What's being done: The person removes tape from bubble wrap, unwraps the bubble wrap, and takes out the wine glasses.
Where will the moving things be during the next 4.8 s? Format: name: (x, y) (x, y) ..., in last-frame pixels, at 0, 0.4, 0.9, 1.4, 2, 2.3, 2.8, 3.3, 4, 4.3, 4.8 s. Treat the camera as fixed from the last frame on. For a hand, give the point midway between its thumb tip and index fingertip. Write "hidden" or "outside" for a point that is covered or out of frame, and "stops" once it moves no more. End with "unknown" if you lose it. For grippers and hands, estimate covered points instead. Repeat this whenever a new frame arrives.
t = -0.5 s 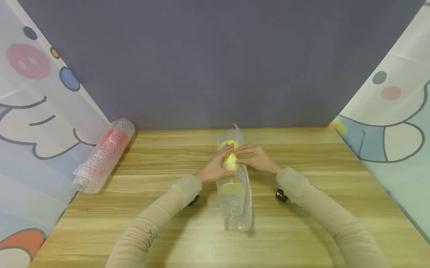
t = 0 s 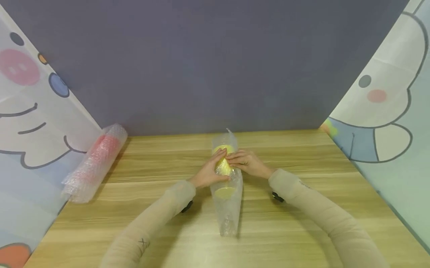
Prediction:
clear bubble wrap sheet: (226, 183) (226, 183) (226, 183) (228, 183) (228, 182) (228, 182) (228, 182) (229, 182) (235, 185) stops
right hand: (229, 167) (229, 166) (228, 163) (230, 161) (230, 159) (231, 158) (232, 156) (237, 155) (250, 156) (249, 151) (242, 164)

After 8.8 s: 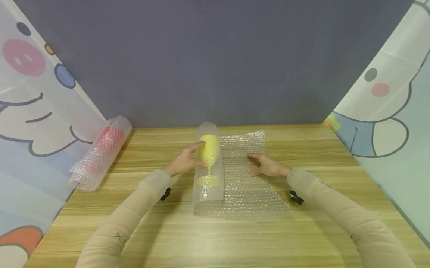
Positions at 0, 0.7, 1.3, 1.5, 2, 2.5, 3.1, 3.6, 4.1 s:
clear bubble wrap sheet: (233, 173) (231, 173) (231, 173) (231, 173) (231, 173) (232, 172) (227, 171) (220, 172) (218, 173)
left hand: (205, 155) (200, 155) (205, 154) (214, 169) (213, 187) (208, 185) (187, 185) (173, 181) (169, 185)

